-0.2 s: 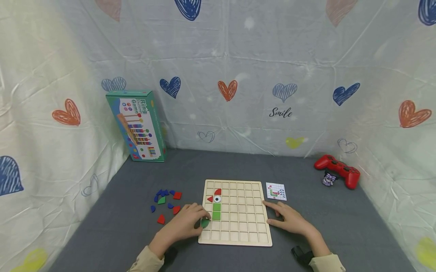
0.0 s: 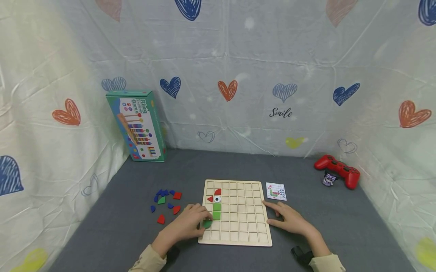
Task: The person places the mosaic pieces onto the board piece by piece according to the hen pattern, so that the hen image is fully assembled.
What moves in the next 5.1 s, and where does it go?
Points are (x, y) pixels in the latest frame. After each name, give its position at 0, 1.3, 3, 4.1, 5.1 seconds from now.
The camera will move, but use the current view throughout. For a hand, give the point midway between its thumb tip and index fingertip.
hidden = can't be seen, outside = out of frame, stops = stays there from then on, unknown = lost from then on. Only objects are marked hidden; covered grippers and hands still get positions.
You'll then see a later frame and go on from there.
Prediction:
dark green quarter-circle tile: (207, 224) (212, 226) (217, 224) stops
left hand: (206, 226) (209, 228) (213, 224) (191, 216) (188, 214)

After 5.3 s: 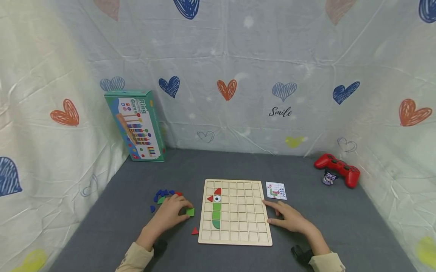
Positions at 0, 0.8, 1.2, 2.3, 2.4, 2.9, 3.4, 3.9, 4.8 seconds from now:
light green square tile: (190, 212) (207, 216) (214, 219) (225, 225) stops
left hand: (190, 214) (207, 219) (215, 222) (226, 229) (225, 228) (213, 222) (192, 215) (173, 209) (162, 204)

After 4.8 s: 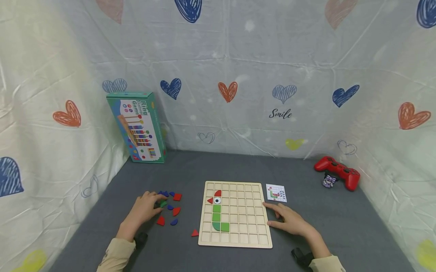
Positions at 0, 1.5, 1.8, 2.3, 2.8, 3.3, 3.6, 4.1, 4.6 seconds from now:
dark green quarter-circle tile: (163, 203) (170, 204) (178, 207) (194, 211) (208, 217) (212, 223) (211, 227) (210, 228) (215, 229)
left hand: (163, 205) (171, 206) (180, 208) (195, 214) (210, 219) (217, 225) (212, 230) (208, 230) (213, 232)

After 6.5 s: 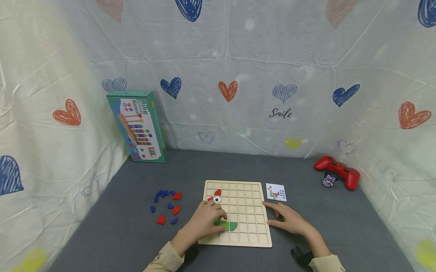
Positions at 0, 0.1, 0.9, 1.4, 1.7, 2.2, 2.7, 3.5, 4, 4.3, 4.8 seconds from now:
red quarter-circle tile: (161, 220) (161, 220) (161, 220) (161, 220) (161, 220) (161, 220) (161, 220) (161, 219) (161, 217) (163, 218) (178, 216)
left hand: (225, 227) (223, 226) (205, 218) (189, 213) (182, 211) (176, 202) (172, 203) (162, 221) (159, 222) (161, 222) (177, 219)

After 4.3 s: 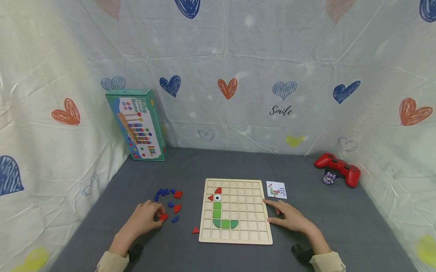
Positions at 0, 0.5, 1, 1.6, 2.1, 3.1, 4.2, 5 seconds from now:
red quarter-circle tile: (163, 217) (179, 214) (199, 213) (213, 215) (220, 215) (226, 214) stops
left hand: (161, 220) (178, 217) (198, 215) (212, 217) (219, 216) (224, 213) (192, 201) (178, 196)

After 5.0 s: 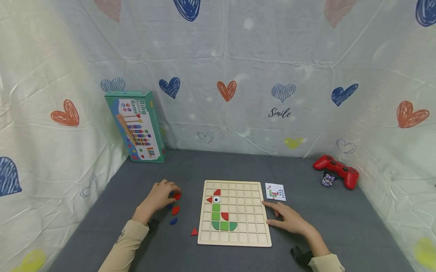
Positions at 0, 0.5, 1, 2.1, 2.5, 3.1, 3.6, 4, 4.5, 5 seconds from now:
red square tile: (177, 196) (177, 196) (180, 198) (201, 205) (213, 208) (226, 211) (231, 215) stops
left hand: (177, 198) (177, 198) (180, 199) (202, 207) (214, 210) (226, 214) (231, 216) (234, 217) (233, 216) (220, 213)

